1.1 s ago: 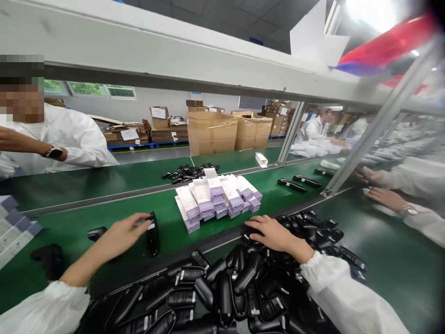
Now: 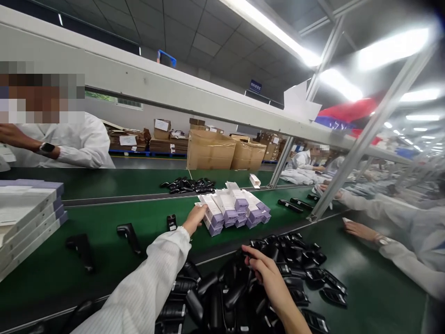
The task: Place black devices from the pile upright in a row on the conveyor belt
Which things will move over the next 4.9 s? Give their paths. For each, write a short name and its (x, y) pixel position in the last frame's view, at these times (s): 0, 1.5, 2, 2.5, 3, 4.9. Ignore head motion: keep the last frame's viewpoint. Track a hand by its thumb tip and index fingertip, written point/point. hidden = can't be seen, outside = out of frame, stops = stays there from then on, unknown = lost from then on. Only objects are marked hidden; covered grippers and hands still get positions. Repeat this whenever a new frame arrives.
stack of white and purple cartons: (233, 208) (242, 208) stops
black handheld thermometer: (171, 224) (207, 226) (209, 227) (268, 212) stops
black plastic battery cover: hidden hidden (188, 281) (180, 251) (196, 233) hidden
left hand: (210, 206)/(207, 208) (190, 280)/(204, 268) (182, 283)/(191, 283) (179, 260)/(182, 250) (149, 317)/(162, 310) unknown
right hand: (250, 260)/(243, 247) (214, 239)/(216, 231) (213, 237)/(215, 224) (195, 238)/(196, 224) (197, 242)/(191, 230) (278, 269)/(275, 257)

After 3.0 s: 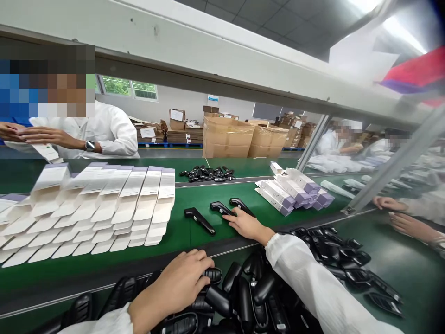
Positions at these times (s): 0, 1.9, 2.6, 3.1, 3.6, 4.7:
right hand: (231, 222)/(224, 211) (319, 248)/(313, 238) (353, 222)/(345, 219) (320, 227)/(312, 221) (303, 233)/(295, 225) (233, 254)/(232, 253)

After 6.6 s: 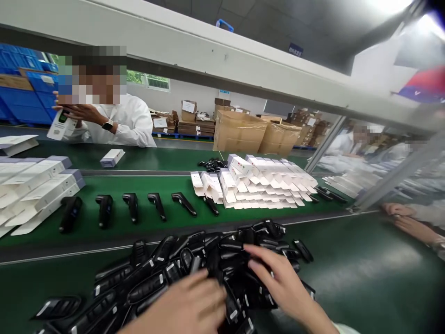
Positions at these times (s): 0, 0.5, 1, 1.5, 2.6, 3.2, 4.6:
black plastic battery cover: hidden (203, 206) (193, 203) hidden hidden hidden hidden
black plastic battery cover: hidden hidden (142, 223) (123, 208) (86, 214) (99, 212) hidden
right hand: (256, 264)/(245, 249) (203, 209)/(201, 202) (193, 209)/(196, 200) (156, 206)/(166, 207) (106, 209)/(120, 204) (100, 216)/(101, 206) (60, 216)/(74, 208)

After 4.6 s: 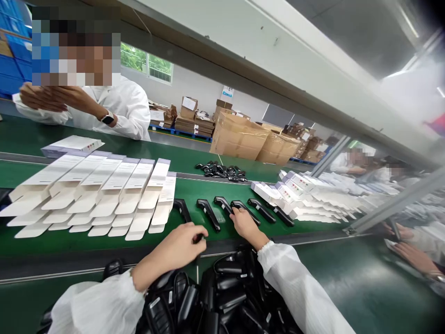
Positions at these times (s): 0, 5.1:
right hand: (232, 215)/(231, 209) outside/(10, 311)

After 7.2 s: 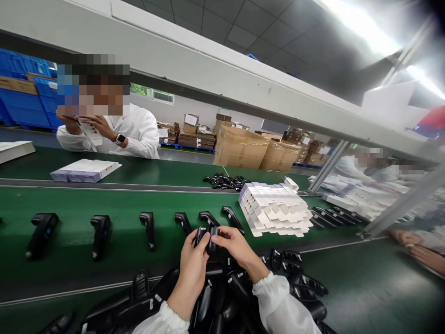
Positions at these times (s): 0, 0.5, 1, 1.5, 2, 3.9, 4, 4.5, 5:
black plastic battery cover: (213, 238) (226, 226) hidden hidden hidden hidden hidden hidden hidden
black plastic battery cover: (200, 238) (204, 238) (212, 235) (223, 229) hidden hidden hidden hidden hidden
left hand: (207, 235)/(201, 230) (214, 237)/(207, 230) (211, 235)/(211, 234) (212, 272)/(218, 265) (209, 240)/(208, 237) (177, 273)/(172, 266) (168, 284)/(171, 272) (173, 261)/(176, 262) (185, 237)/(186, 231)
right hand: (212, 238)/(209, 239) (228, 231)/(227, 221) (220, 227)/(218, 219) (227, 235)/(224, 220) (210, 236)/(208, 231) (206, 244)/(205, 232) (211, 242)/(211, 227) (234, 221)/(238, 209) (243, 222)/(242, 213)

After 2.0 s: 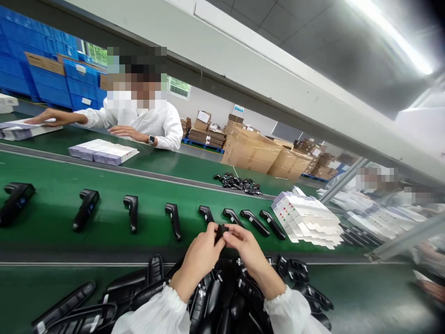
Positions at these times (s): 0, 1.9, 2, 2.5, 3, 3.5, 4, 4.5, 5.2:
black plastic battery cover: hidden hidden hidden hidden (199, 234) (228, 244) (227, 227) hidden hidden
black plastic battery cover: hidden hidden hidden hidden hidden hidden hidden (202, 262) (227, 229)
left hand: (224, 237)/(222, 234) (192, 263)/(187, 256) (183, 272)/(185, 261) (188, 251)/(190, 253) (202, 230)/(200, 224) (228, 238)/(225, 255) (203, 257)/(204, 253) (201, 251)/(203, 254) (187, 259)/(189, 246)
right hand: (226, 233)/(222, 228) (217, 240)/(216, 228) (221, 239)/(221, 225) (244, 222)/(248, 210) (252, 224)/(252, 215) (225, 248)/(229, 232) (232, 232)/(227, 225) (233, 227)/(232, 218) (228, 230)/(225, 225)

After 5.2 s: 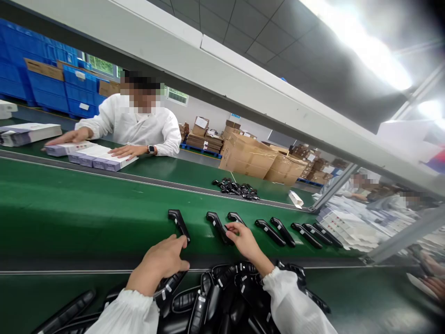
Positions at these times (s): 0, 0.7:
left hand: (186, 263)/(189, 250) (192, 238)/(195, 235)
right hand: (226, 234)/(224, 230) (216, 234)/(215, 222)

